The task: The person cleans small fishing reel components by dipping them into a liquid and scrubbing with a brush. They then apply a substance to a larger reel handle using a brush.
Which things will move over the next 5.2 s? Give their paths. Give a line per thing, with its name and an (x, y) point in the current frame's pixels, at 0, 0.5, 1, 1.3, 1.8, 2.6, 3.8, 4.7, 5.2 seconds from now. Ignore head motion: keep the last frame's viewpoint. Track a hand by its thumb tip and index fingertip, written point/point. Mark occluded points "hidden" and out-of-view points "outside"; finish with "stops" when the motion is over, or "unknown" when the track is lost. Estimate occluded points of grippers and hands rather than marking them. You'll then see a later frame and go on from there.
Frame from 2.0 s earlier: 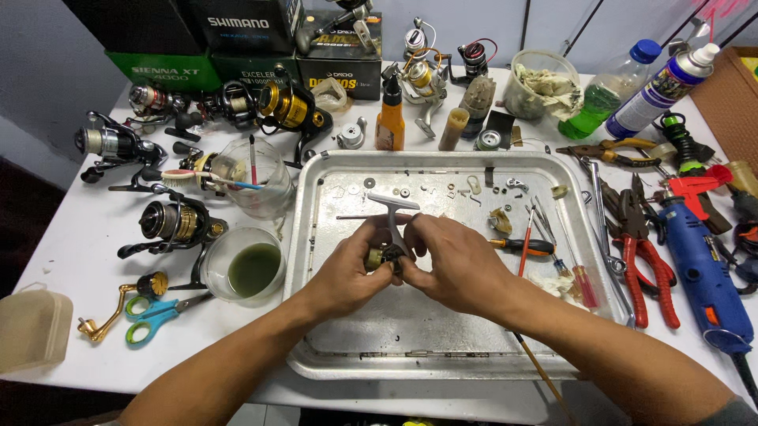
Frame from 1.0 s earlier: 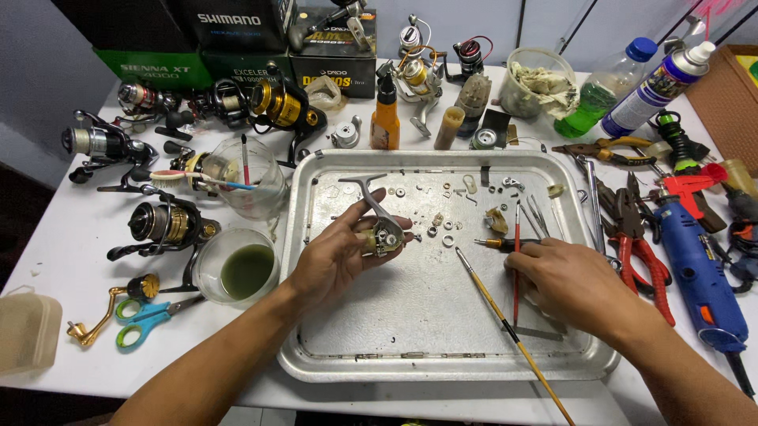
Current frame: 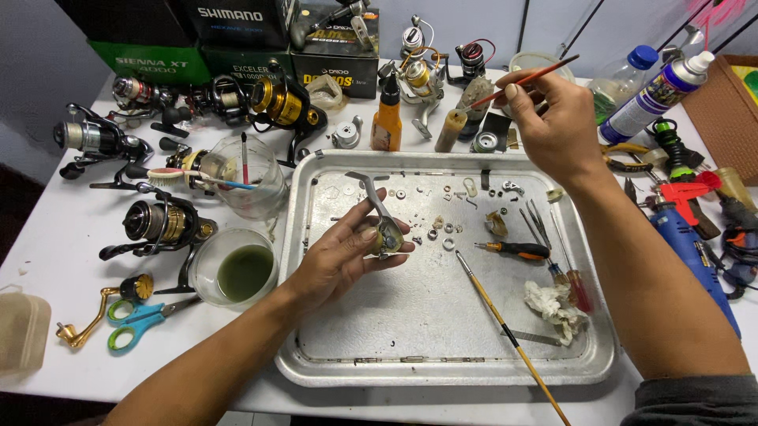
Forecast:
grey fishing reel body: (385, 227) (386, 228) (387, 227) (387, 228) (394, 239) (397, 242) stops
red-handled paintbrush: (518, 84) (517, 80) (533, 64) (531, 160) (489, 254) (529, 262) (531, 262) (545, 260) (555, 260)
left hand: (372, 233)/(386, 194) (373, 234)/(386, 194) (372, 235)/(386, 193) (370, 236)/(388, 199) (375, 248)/(399, 207) (375, 253)/(401, 208) (378, 260)/(406, 215) (378, 260)/(407, 209) (378, 260)/(407, 209)
right hand: (509, 88)/(500, 83) (505, 87)/(496, 84) (521, 67)/(513, 65) (550, 146)/(536, 155) (489, 245)/(476, 236) (490, 248)/(473, 241) (485, 251)/(468, 249) (481, 243)/(472, 246) (487, 243)/(474, 248)

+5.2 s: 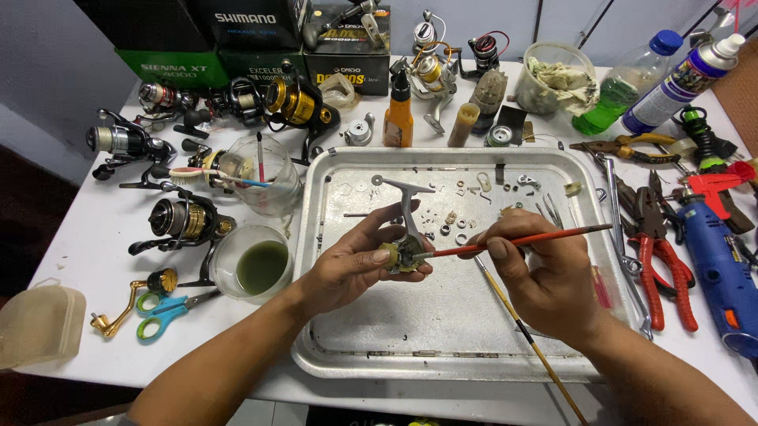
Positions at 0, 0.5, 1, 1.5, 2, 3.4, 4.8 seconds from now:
red-handled paintbrush: (509, 241) (508, 243) (513, 236) (508, 250) (516, 249) (514, 254) (578, 134)
right hand: (493, 237)/(481, 242) (486, 240)/(475, 244) (498, 233)/(485, 237) (489, 247)/(477, 249) (495, 249)/(483, 251) (493, 252)/(481, 255) (568, 130)/(553, 125)

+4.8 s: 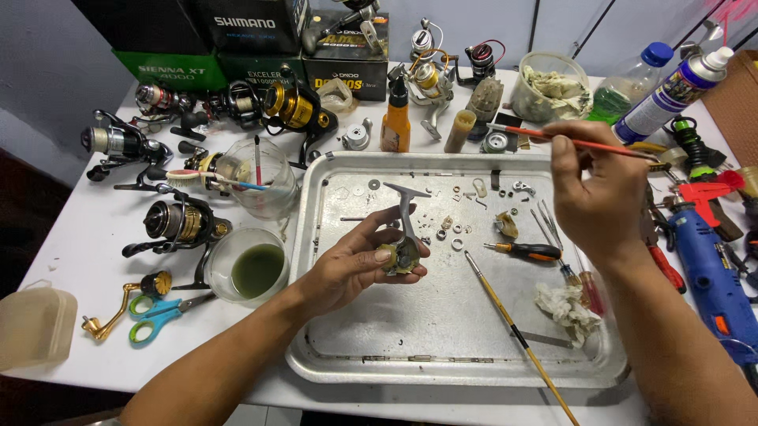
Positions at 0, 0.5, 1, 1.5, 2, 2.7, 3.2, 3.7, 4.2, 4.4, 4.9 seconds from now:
red-handled paintbrush: (571, 142) (512, 109) (559, 114) (513, 235) (502, 245) (497, 264) (500, 276) (498, 284) (496, 284) (497, 281) (507, 281)
right hand: (561, 138)/(547, 133) (504, 109)/(499, 107) (550, 108)/(538, 109) (501, 236)/(486, 234) (492, 243)/(475, 244) (480, 264)/(464, 262) (482, 277)/(465, 271) (477, 281)/(466, 278) (475, 282)/(462, 276) (480, 279)/(465, 275) (488, 277)/(471, 274)

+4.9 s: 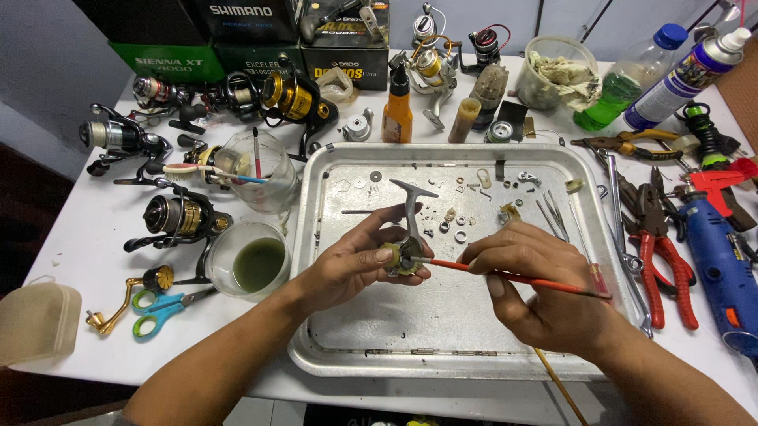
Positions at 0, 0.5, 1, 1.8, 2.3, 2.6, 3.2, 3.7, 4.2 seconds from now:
red-handled paintbrush: (510, 277) (508, 279) (490, 294) (495, 299) (497, 300) (492, 311) (487, 308) stops
right hand: (491, 273)/(473, 270) (487, 276)/(474, 272) (470, 292)/(458, 282) (474, 296)/(463, 286) (475, 297)/(463, 285) (471, 300)/(460, 294) (469, 300)/(456, 293) stops

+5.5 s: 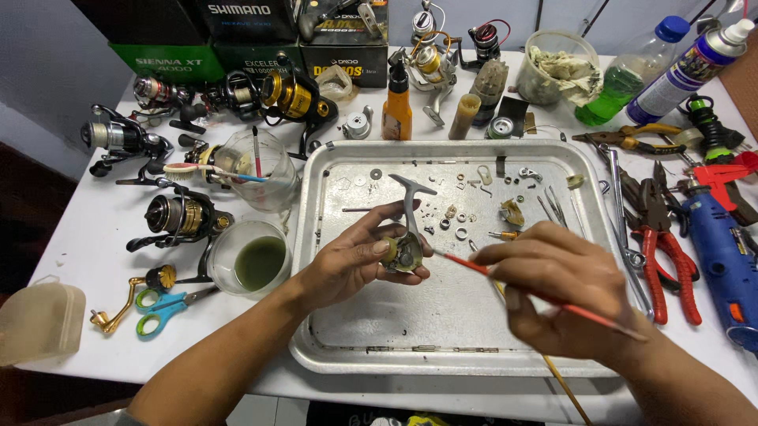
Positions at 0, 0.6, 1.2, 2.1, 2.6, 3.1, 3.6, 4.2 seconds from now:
grey fishing reel body: (407, 241) (401, 232) (398, 232) (387, 218) (398, 213) (387, 212) (373, 205) (381, 214)
red-handled paintbrush: (533, 292) (593, 190) (599, 188) (640, 142) (600, 147) (550, 193) (549, 195) (550, 206)
left hand: (385, 247)/(415, 211) (385, 244)/(409, 202) (379, 268)/(407, 203) (377, 249)/(393, 188) (392, 237)/(398, 187) (381, 238)/(389, 184) (365, 207)/(370, 173) (378, 230)/(382, 185)
right hand: (507, 288)/(491, 274) (582, 183)/(559, 174) (580, 176)/(567, 165) (616, 136)/(609, 130) (581, 153)/(561, 141) (561, 226)/(537, 178) (562, 217)/(533, 191) (540, 229)/(533, 214)

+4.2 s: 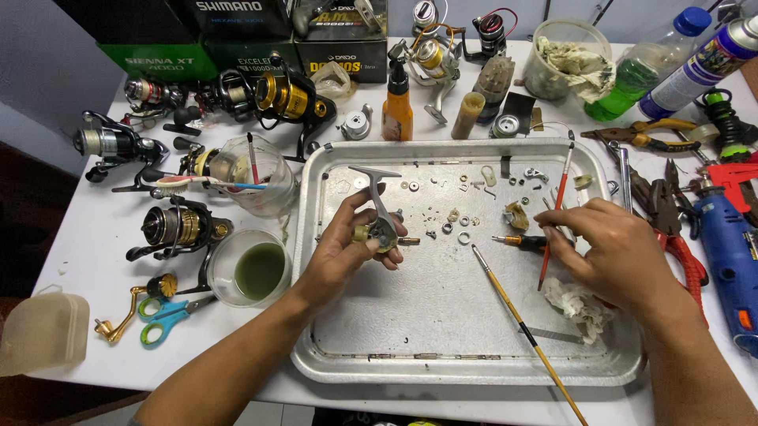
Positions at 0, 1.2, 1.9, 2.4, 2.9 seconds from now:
grey fishing reel body: (380, 225) (367, 224) (376, 234) (377, 240) (379, 243)
red-handled paintbrush: (557, 213) (545, 263) stops
left hand: (377, 243)/(381, 193) (338, 203)/(380, 191) (350, 204)/(397, 209) (357, 206)/(403, 213) (361, 213)/(403, 214)
right hand: (546, 235)/(538, 219) (532, 263)/(536, 246) (538, 268)/(542, 257) (529, 266)/(537, 256) (528, 256)/(528, 241)

